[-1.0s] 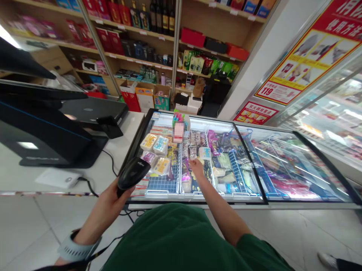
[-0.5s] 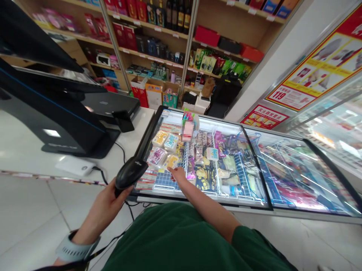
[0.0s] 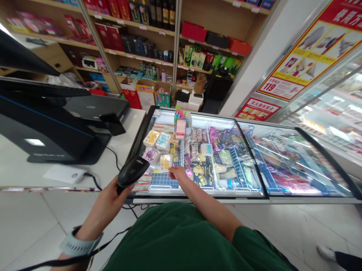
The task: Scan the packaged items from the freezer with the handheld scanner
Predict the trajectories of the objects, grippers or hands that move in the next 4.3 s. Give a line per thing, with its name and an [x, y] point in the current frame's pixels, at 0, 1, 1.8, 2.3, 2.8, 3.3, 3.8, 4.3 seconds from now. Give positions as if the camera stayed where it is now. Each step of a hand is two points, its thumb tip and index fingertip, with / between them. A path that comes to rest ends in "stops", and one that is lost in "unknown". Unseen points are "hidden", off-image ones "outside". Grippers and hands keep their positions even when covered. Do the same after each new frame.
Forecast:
black handheld barcode scanner: [133, 172] [179, 164] [168, 161] [154, 167] [140, 169] [121, 174] [125, 173] [142, 170]
clear pack with yellow label: [166, 161] [191, 155] [204, 150] [208, 150] stops
clear pack with purple label: hidden hidden hidden [165, 161] [165, 161] [165, 161] [166, 161] [178, 159]
left hand: [134, 183]/[131, 176] [175, 175]/[173, 170] [169, 172]/[164, 168] [156, 178]/[151, 174] [141, 180]/[137, 174] [122, 186]/[119, 182] [126, 185]/[124, 180] [141, 183]/[139, 176]
right hand: [168, 168]/[171, 169] [199, 161]/[198, 159] [210, 156]/[209, 156] [214, 152]/[214, 153] unknown

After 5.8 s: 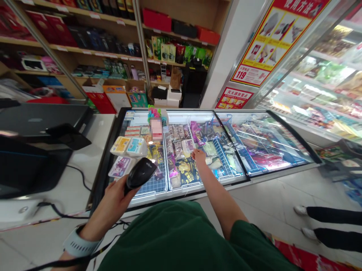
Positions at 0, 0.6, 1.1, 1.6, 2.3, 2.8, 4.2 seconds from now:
black handheld barcode scanner: [141, 173] [106, 187] [73, 205] [69, 207] [83, 199] [122, 184] [138, 177]
clear pack with yellow label: [141, 167] [141, 167] [141, 167] [141, 167] [146, 165] [164, 163] [188, 147]
left hand: [139, 186]/[136, 183] [107, 201]/[105, 195] [72, 221]/[73, 215] [67, 223]/[68, 217] [81, 215]/[83, 205] [118, 199]/[118, 191] [137, 190]/[134, 184]
right hand: [194, 148]/[194, 150] [180, 157]/[181, 162] [141, 174]/[150, 171] [145, 171]/[155, 166] [145, 175]/[152, 166] [174, 164]/[167, 169] [193, 150]/[195, 150]

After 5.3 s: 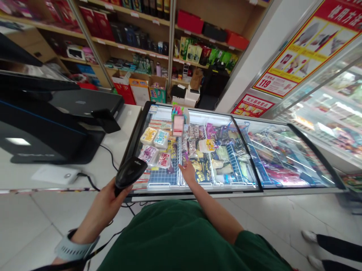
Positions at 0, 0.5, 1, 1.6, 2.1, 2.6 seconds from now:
black handheld barcode scanner: [131, 172] [115, 176] [130, 171] [147, 165] [158, 164] [163, 167]
clear pack with red label: [164, 160] [164, 160] [167, 161] [178, 155] [181, 153] [183, 154]
left hand: [132, 184]/[129, 178] [116, 189]/[114, 184] unknown
right hand: [180, 165]/[184, 163] [162, 165]/[168, 166] [165, 166]/[168, 168] [180, 161]/[183, 160] [186, 160]/[188, 158] [189, 161]/[189, 159]

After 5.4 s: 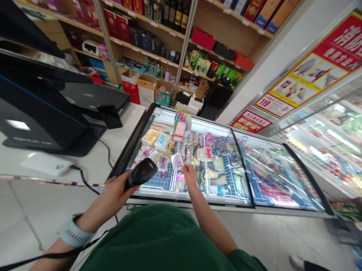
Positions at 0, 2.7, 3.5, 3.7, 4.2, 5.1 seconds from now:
black handheld barcode scanner: [143, 172] [127, 170] [115, 173] [121, 171] [127, 167] [168, 166]
clear pack with purple label: [178, 161] [205, 154] stops
clear pack with purple label: [162, 163] [162, 163] [162, 163] [162, 162] [168, 162] [189, 160]
left hand: [141, 183]/[141, 176] [126, 181]/[124, 176] [113, 184]/[111, 181] [119, 182]/[117, 179] [126, 179]/[125, 173] [162, 176]/[161, 171]

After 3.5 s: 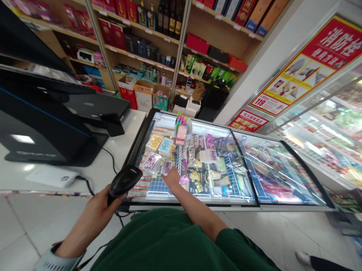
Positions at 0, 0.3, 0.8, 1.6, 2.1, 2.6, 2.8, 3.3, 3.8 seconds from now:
black handheld barcode scanner: [126, 181] [131, 179] [137, 174] [176, 171] [180, 172] [172, 171] [164, 172] [150, 173] [121, 166]
clear pack with purple label: [167, 167] [168, 167] [173, 167] [194, 163] [195, 164] [211, 158] [216, 155] [215, 155] [212, 155]
left hand: [126, 192]/[122, 189] [131, 190]/[127, 187] [137, 186]/[134, 180] [171, 181]/[169, 176] [175, 182]/[173, 178] [169, 182]/[165, 177] [164, 183]/[159, 177] [150, 184]/[146, 181] [120, 177]/[119, 173]
right hand: [162, 174]/[173, 168] [160, 173]/[173, 167] [171, 175]/[179, 168] [193, 173]/[199, 164] [196, 173]/[203, 165] [209, 165]/[218, 161] [214, 160]/[222, 158] [214, 159]/[222, 157] [164, 168]/[166, 171]

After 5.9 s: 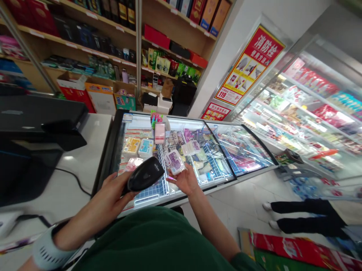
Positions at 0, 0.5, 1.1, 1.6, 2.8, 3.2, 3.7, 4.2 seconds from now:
black handheld barcode scanner: [147, 175] [150, 174] [136, 169] [124, 169] [107, 177] [130, 167] [141, 170] [142, 171]
clear pack with purple label: [175, 162] [172, 162] [185, 149] stops
clear pack with blue label: [146, 147] [146, 147] [146, 147] [146, 147] [147, 149] [161, 149] [167, 150] [167, 150]
left hand: [138, 190]/[140, 178] [141, 190]/[143, 182] [132, 183]/[132, 175] [122, 183]/[121, 174] [106, 191]/[106, 184] [123, 182]/[125, 173] [133, 184]/[135, 175] [135, 184]/[136, 177]
right hand: [185, 163]/[173, 165] [182, 163]/[171, 165] [180, 156]/[181, 160] [176, 156]/[179, 154] [153, 150]/[155, 154] [168, 151]/[169, 152] [174, 153]/[175, 154] [175, 153]/[175, 154]

